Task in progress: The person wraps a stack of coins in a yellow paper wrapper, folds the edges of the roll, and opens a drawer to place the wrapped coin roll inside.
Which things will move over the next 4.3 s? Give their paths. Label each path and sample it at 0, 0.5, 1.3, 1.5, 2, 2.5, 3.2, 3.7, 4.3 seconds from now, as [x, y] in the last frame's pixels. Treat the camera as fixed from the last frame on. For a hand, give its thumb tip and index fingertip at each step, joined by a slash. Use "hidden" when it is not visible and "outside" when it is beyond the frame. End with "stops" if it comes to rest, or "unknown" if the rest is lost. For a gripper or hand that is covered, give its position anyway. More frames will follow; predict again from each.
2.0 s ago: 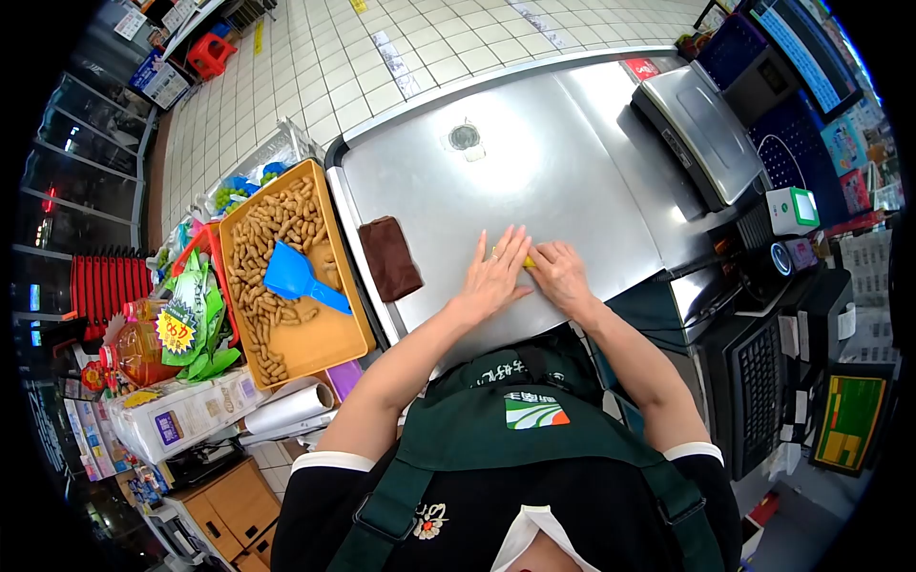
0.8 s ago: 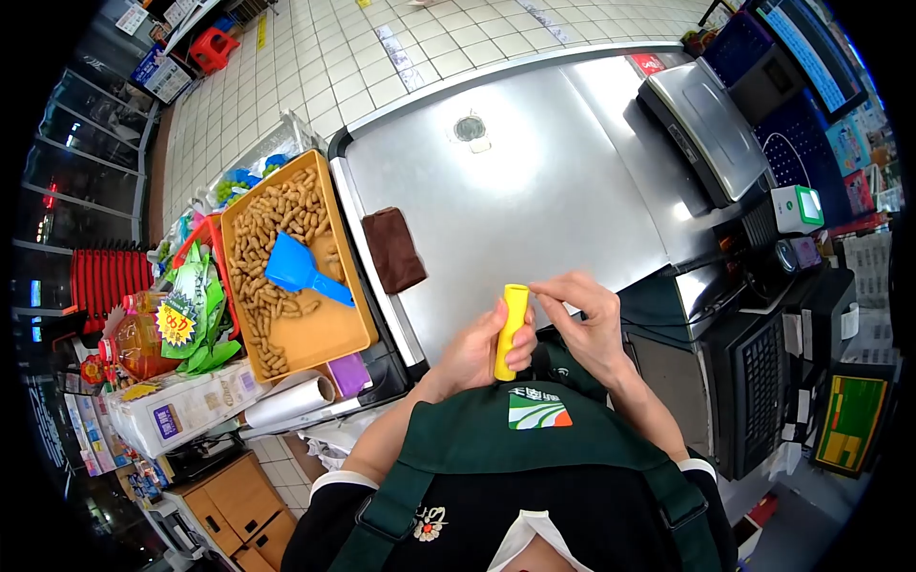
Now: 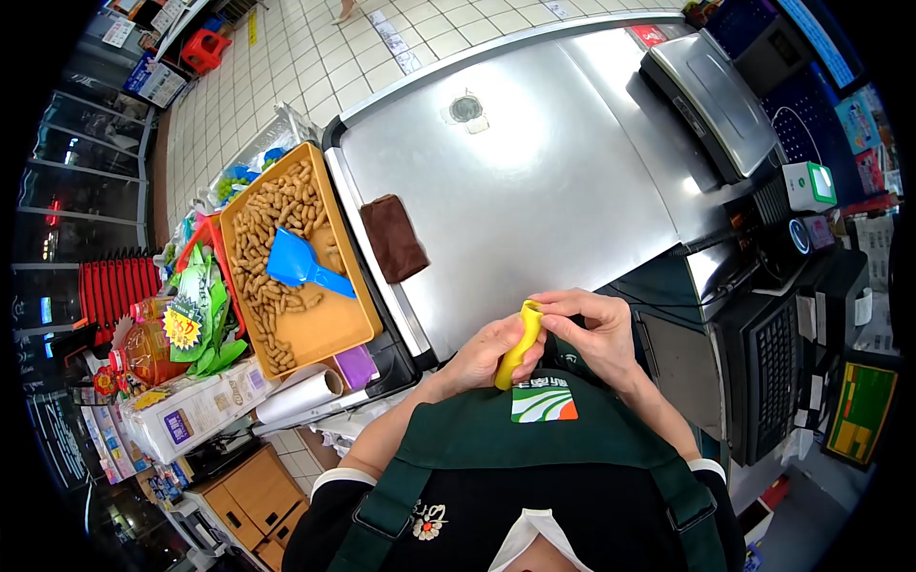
left hand: [516, 316]/[542, 341] [513, 310]/[541, 338] [516, 323]/[543, 344] [514, 326]/[541, 346] [510, 327]/[539, 355] [508, 325]/[537, 350] [520, 323]/[540, 347] [524, 333]/[544, 348] [517, 327]/[540, 344]
right hand: [545, 324]/[538, 311] [540, 314]/[537, 307] [544, 316]/[538, 295] [540, 326]/[524, 304] [536, 333]/[518, 313] [532, 331]/[513, 311] [536, 310]/[518, 312] [529, 310]/[511, 294] [542, 302]/[513, 312]

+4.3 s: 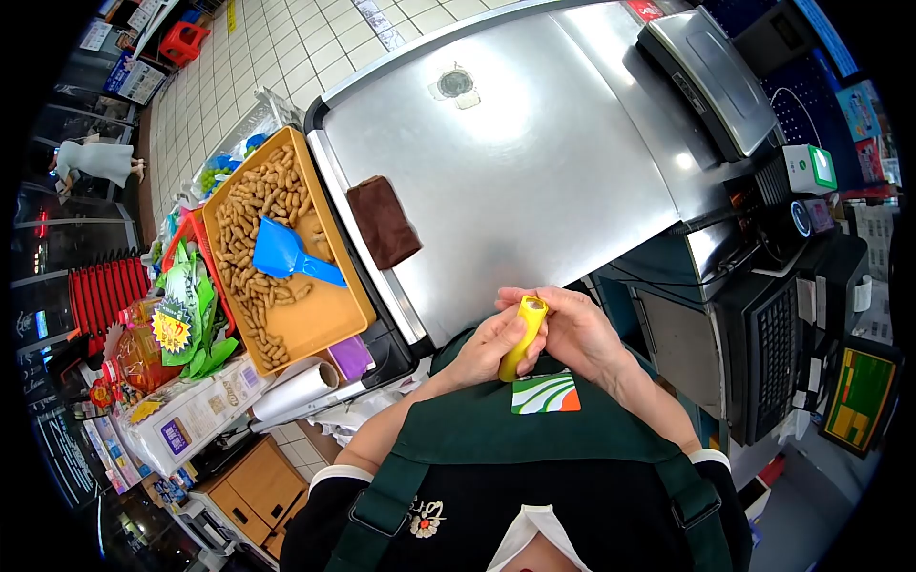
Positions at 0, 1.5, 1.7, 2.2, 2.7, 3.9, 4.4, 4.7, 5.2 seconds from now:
left hand: [519, 315]/[544, 332] [511, 310]/[538, 336] [509, 311]/[536, 338] [512, 315]/[537, 337] [507, 310]/[538, 332] [510, 322]/[538, 341] [515, 316]/[537, 349] [510, 317]/[533, 340] [507, 286]/[531, 310]
right hand: [545, 287]/[514, 298] [545, 291]/[525, 297] [539, 295]/[525, 298] [530, 303]/[527, 299] [544, 290]/[518, 285] [537, 309]/[522, 304] [530, 316]/[509, 306] [534, 316]/[513, 298] [523, 290]/[509, 276]

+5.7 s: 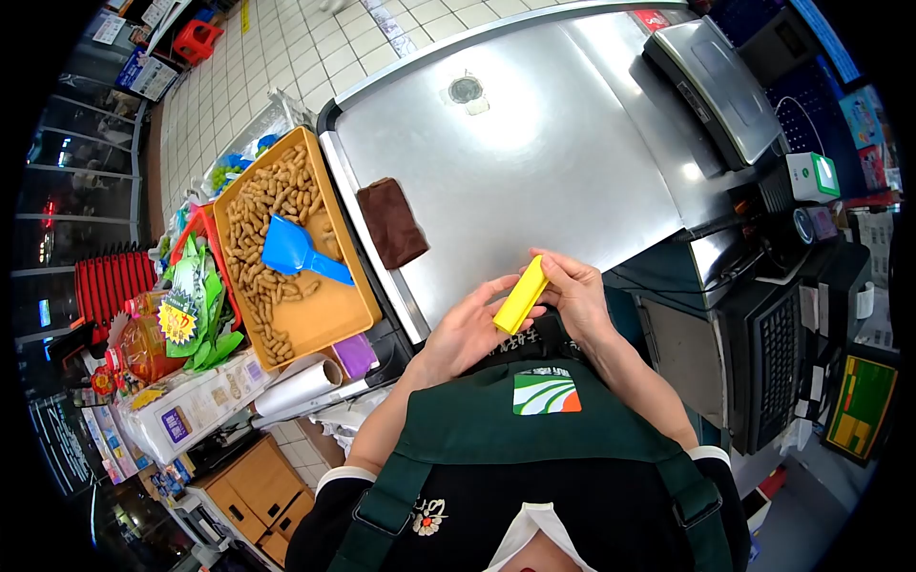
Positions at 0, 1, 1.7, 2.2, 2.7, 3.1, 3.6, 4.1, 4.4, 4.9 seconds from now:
yellow paper-wrapped coin roll: [521, 295] [507, 264] [509, 266] [509, 267] [511, 265] [511, 265] [510, 266] [512, 266] stops
left hand: [486, 280]/[526, 278] [515, 268]/[513, 260] [521, 266]/[513, 256] [523, 268]/[517, 257] [523, 266]/[519, 254] [520, 265]/[513, 258] [527, 270]/[518, 251] [530, 271]/[516, 254] [528, 268]/[519, 253] [522, 267]/[522, 255]
right hand: [547, 258]/[531, 252] [552, 255]/[543, 250] [520, 261]/[513, 255] [519, 265]/[514, 258] [521, 258]/[519, 258] [514, 253]/[513, 253] [515, 255]/[507, 254] [506, 249]/[515, 258] [507, 257]/[517, 259] [508, 257]/[520, 263]

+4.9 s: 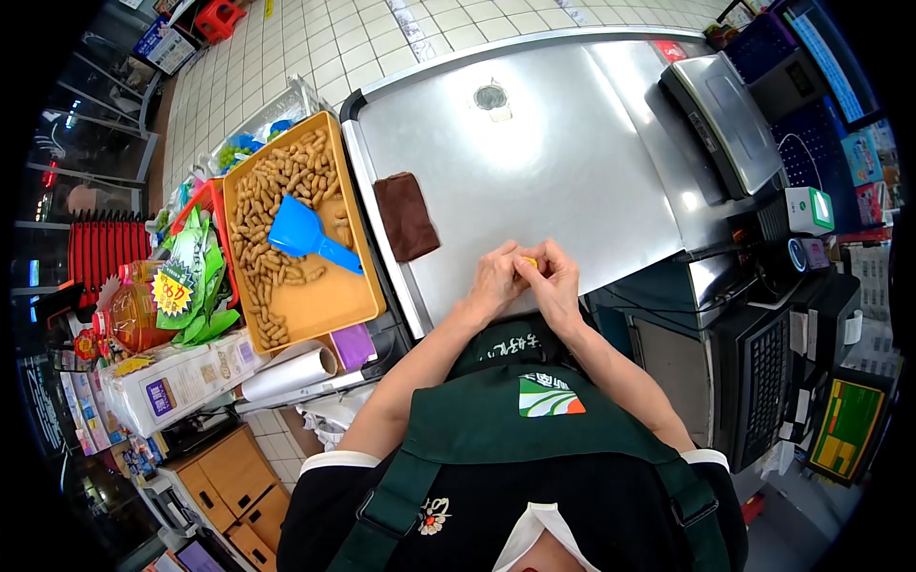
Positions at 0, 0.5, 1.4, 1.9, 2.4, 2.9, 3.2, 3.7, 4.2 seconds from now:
yellow paper-wrapped coin roll: [528, 266] [525, 266] [525, 268] [527, 264] [525, 264] [518, 259] [515, 246] [529, 252] [553, 251]
left hand: [531, 272]/[532, 260] [530, 269]/[533, 257] [532, 273]/[528, 259] [532, 276]/[531, 261] [535, 270]/[529, 255] [533, 272]/[529, 261] [530, 247]/[535, 242] [537, 251]/[546, 243] [532, 279]/[512, 256]
right hand: [520, 260]/[531, 266] [522, 268]/[523, 259] [526, 252]/[529, 259] [523, 262]/[527, 267] [531, 250]/[531, 255] [557, 251]/[545, 248] [554, 250]/[528, 246] [554, 242]/[546, 247] [554, 235]/[565, 245]

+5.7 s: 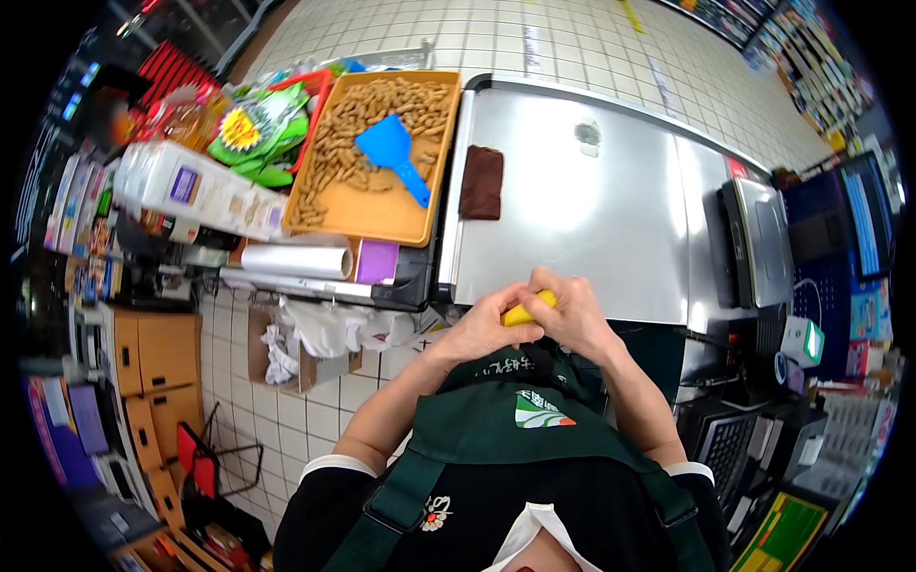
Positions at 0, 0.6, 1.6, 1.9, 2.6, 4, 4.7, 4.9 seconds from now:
yellow paper-wrapped coin roll: [528, 307] [435, 430] [236, 501] [187, 472] [161, 391] [222, 277] stops
left hand: [538, 329]/[543, 297] [443, 439]/[442, 409] [232, 500]/[238, 488] [182, 468]/[189, 460] [159, 391]/[168, 384] [221, 281]/[225, 275] stops
right hand: [526, 292]/[536, 296] [438, 448]/[428, 413] [224, 495]/[226, 494] [179, 468]/[182, 469] [159, 384]/[163, 386] [235, 250]/[241, 250] [231, 262]/[233, 267] [231, 263]/[233, 270]

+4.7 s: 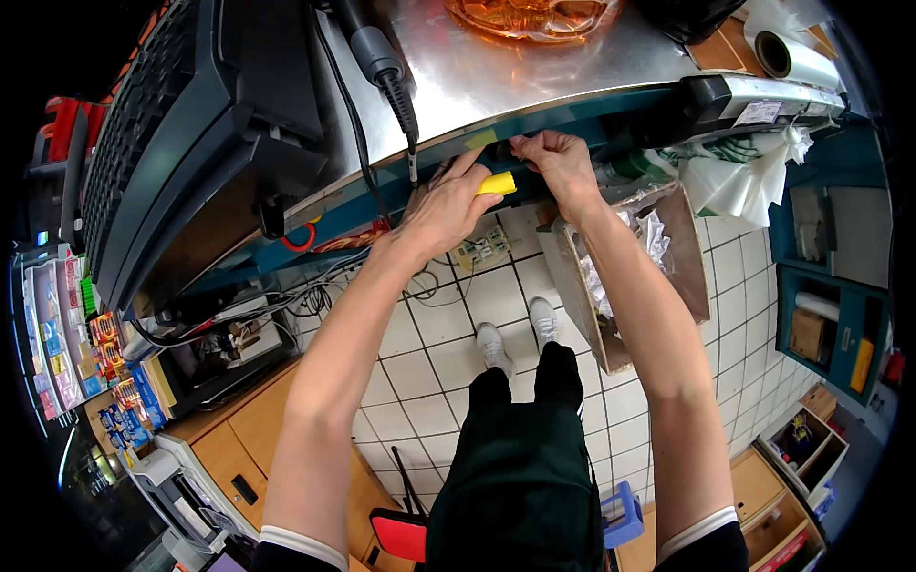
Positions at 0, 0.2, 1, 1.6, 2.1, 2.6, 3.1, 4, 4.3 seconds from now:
yellow paper-wrapped coin roll: [487, 186] [493, 189] [499, 215] [501, 493] outside outside outside hidden hidden
left hand: [496, 197]/[478, 184] [501, 201]/[485, 188] [507, 227]/[495, 218] [520, 503]/[497, 473] outside/[469, 565] outside outside unknown
right hand: [513, 137]/[517, 152] [512, 143]/[518, 158] [561, 177]/[566, 189] [575, 519]/[578, 499] outside outside unknown

